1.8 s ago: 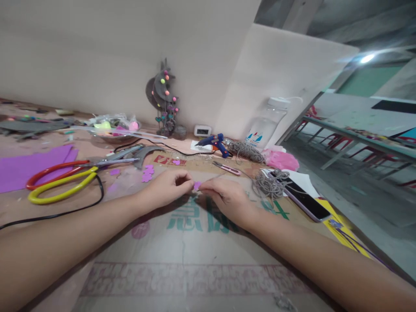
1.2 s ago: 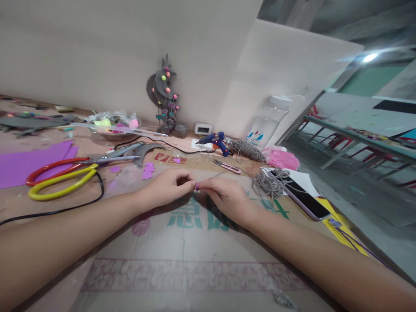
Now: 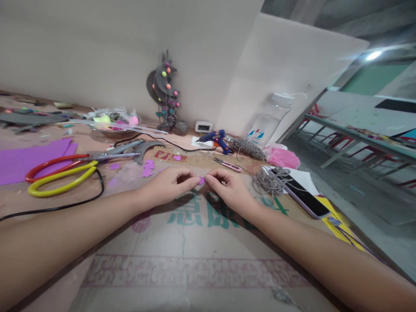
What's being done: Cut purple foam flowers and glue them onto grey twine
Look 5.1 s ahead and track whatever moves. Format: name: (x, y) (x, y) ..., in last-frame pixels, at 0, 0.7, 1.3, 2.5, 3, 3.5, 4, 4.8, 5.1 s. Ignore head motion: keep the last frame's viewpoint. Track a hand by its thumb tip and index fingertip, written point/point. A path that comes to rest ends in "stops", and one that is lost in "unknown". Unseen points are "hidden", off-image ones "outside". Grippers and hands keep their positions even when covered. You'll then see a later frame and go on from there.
left hand: (199, 181)/(194, 189) (197, 183)/(193, 189) (198, 184)/(192, 191) (195, 171)/(191, 177) (195, 173)/(193, 181) (196, 177)/(198, 176) (200, 179)/(195, 189) (196, 177)/(196, 188) (195, 169)/(195, 172)

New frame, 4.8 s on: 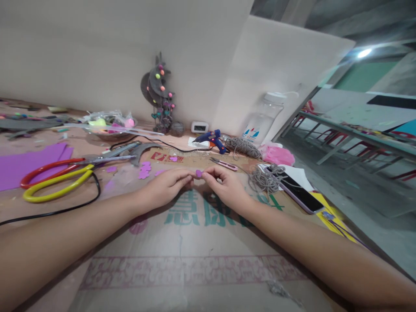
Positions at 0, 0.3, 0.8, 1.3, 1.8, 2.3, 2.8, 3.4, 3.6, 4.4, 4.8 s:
purple foam flower on grey twine: (198, 174) (199, 174) (199, 175) (230, 148) (208, 169) (198, 184) (195, 175) (198, 178) (198, 178) (195, 176) (196, 175)
left hand: (191, 177)/(192, 188) (190, 170)/(191, 172) (189, 167)/(181, 180) (193, 176)/(187, 183) (198, 183)/(194, 193) (197, 180)/(193, 187) (192, 174)/(188, 182) (195, 181)/(191, 189) (195, 180)/(193, 187) (193, 175)/(190, 184) (193, 175)/(190, 183)
right hand: (202, 174)/(201, 180) (202, 175)/(201, 180) (202, 175)/(202, 181) (233, 150)/(232, 159) (210, 166)/(212, 173) (200, 181)/(201, 187) (198, 183)/(197, 189) (199, 182)/(200, 190) (202, 176)/(204, 190) (200, 180)/(196, 184) (195, 187)/(192, 180)

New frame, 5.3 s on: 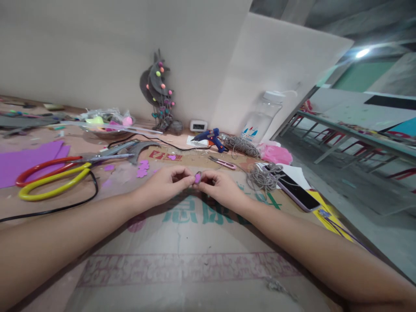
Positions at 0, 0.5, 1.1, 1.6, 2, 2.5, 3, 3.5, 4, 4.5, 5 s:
purple foam flower on grey twine: (198, 178) (184, 160) (184, 161) (194, 172) (196, 180) (196, 176) (196, 174) (196, 178) (194, 175) (193, 170) (192, 169)
left hand: (195, 178)/(192, 185) (185, 160)/(180, 170) (185, 160)/(180, 171) (192, 173)/(188, 181) (194, 179)/(191, 187) (194, 175)/(189, 183) (192, 176)/(192, 181) (193, 178)/(192, 183) (194, 178)/(191, 187) (192, 173)/(189, 181) (192, 173)/(189, 181)
right hand: (193, 185)/(197, 189) (198, 182)/(202, 193) (200, 183)/(201, 191) (202, 174)/(198, 180) (199, 178)/(197, 182) (198, 176)/(199, 185) (199, 176)/(197, 185) (199, 176)/(196, 181) (198, 177)/(197, 181) (209, 168)/(208, 170) (218, 147)/(218, 138)

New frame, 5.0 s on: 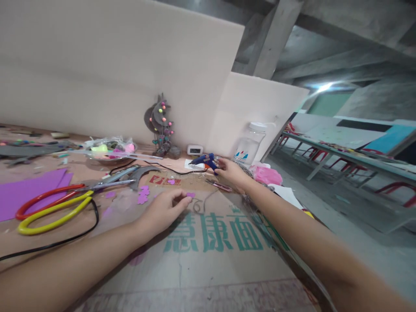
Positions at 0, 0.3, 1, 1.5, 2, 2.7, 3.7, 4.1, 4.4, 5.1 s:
blue hot glue gun: (205, 159) (205, 159) (228, 189) (222, 201) (219, 202) (218, 202) (219, 202) stops
left hand: (191, 199)/(188, 207) (191, 198)/(187, 207) (189, 195)/(185, 205) (188, 195)/(186, 200) (189, 193)/(186, 200) (187, 193)/(185, 199) (188, 194)/(185, 200) (188, 193)/(184, 200) (189, 194)/(185, 200) (189, 196)/(188, 201)
right hand: (214, 171)/(213, 162) (208, 169)/(210, 164) (218, 196)/(220, 199) (215, 208)/(218, 208) (213, 207)/(215, 208) (212, 208)/(215, 208) (212, 208)/(213, 205) (213, 207)/(214, 205) (212, 206)/(214, 205) (214, 203)/(218, 203)

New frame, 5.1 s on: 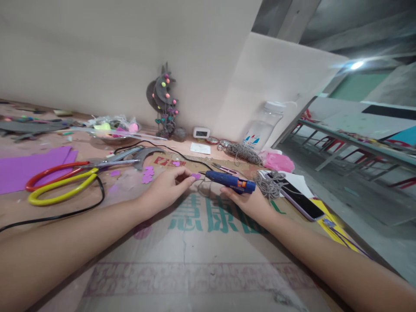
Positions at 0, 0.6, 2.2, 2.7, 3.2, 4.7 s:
blue hot glue gun: (229, 181) (227, 143) (216, 144) stops
right hand: (221, 186)/(225, 186) (224, 150)/(226, 148) unknown

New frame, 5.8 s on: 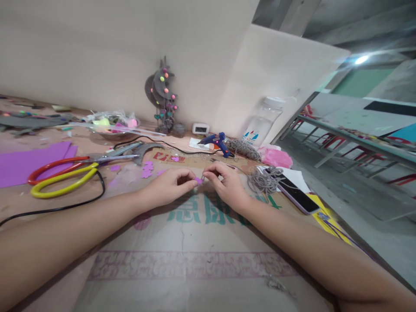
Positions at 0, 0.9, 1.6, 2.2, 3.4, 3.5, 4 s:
purple foam flower on grey twine: (199, 181) (197, 175) (199, 180) (196, 171) stops
left hand: (198, 183)/(195, 188) (197, 176)/(191, 184) (199, 181)/(194, 188) (195, 172)/(191, 181) (195, 174)/(192, 178) (195, 175)/(192, 179) (194, 171)/(191, 176)
right hand: (205, 172)/(205, 176) (207, 170)/(206, 175) (210, 167)/(206, 162) (200, 174)/(198, 174) (199, 175)/(199, 177) (199, 175)/(199, 177) (208, 165)/(203, 168)

